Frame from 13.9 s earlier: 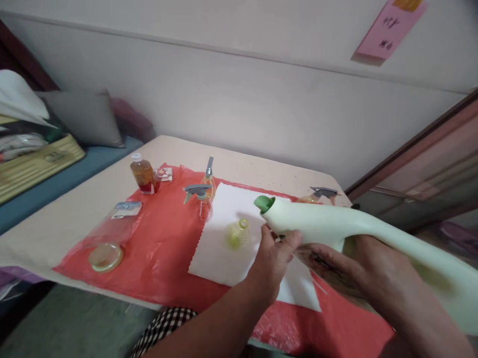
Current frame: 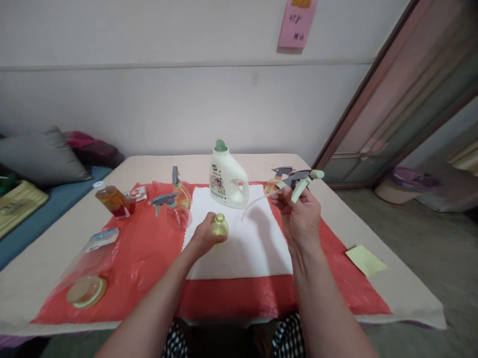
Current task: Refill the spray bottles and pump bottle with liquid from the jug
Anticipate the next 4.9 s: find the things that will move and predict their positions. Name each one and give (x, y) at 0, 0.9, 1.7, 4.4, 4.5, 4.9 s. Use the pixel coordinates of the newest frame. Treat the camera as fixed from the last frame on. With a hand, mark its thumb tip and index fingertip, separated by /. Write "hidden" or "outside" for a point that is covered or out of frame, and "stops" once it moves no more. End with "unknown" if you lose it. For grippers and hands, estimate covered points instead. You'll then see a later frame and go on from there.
round yellow spray bottle: (220, 228) (242, 222) (243, 223) (267, 192) stops
round pink spray bottle: (176, 218) (176, 218) (176, 218) (242, 217) (248, 219) (255, 275)
grey spray head with pale yellow trigger: (300, 180) (256, 205) (250, 193) (291, 182) stops
grey spray head with green trigger: (164, 202) (164, 202) (164, 202) (258, 192) (268, 190) (325, 178)
left hand: (225, 236)/(220, 221) (244, 232)/(238, 212) (249, 231)/(242, 210) (250, 230)/(238, 202) (257, 233)/(246, 207) (250, 278)/(273, 269)
right hand: (283, 185)/(284, 186) (245, 211)/(248, 205) (248, 209)/(241, 198) (250, 198)/(251, 205) unknown

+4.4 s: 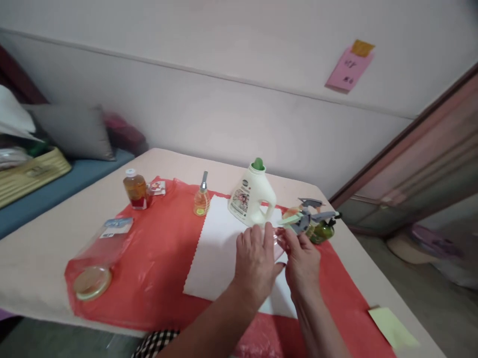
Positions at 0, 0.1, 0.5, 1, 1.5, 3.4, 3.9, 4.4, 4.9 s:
white detergent jug with green spout: (252, 196) (252, 196) (252, 196) (252, 196) (252, 196) (326, 258) (325, 256) stops
round pink spray bottle: (276, 246) (284, 251) (314, 333) (240, 240) (230, 250) stops
grey spray head with green trigger: (297, 223) (311, 224) (393, 234) (280, 247) (258, 228) hidden hidden hidden hidden
left hand: (278, 261)/(271, 227) (289, 267)/(278, 235) (310, 336)/(321, 324) (242, 252)/(238, 231) (245, 223)/(230, 204) (261, 235)/(270, 239) (258, 236)/(268, 238) stops

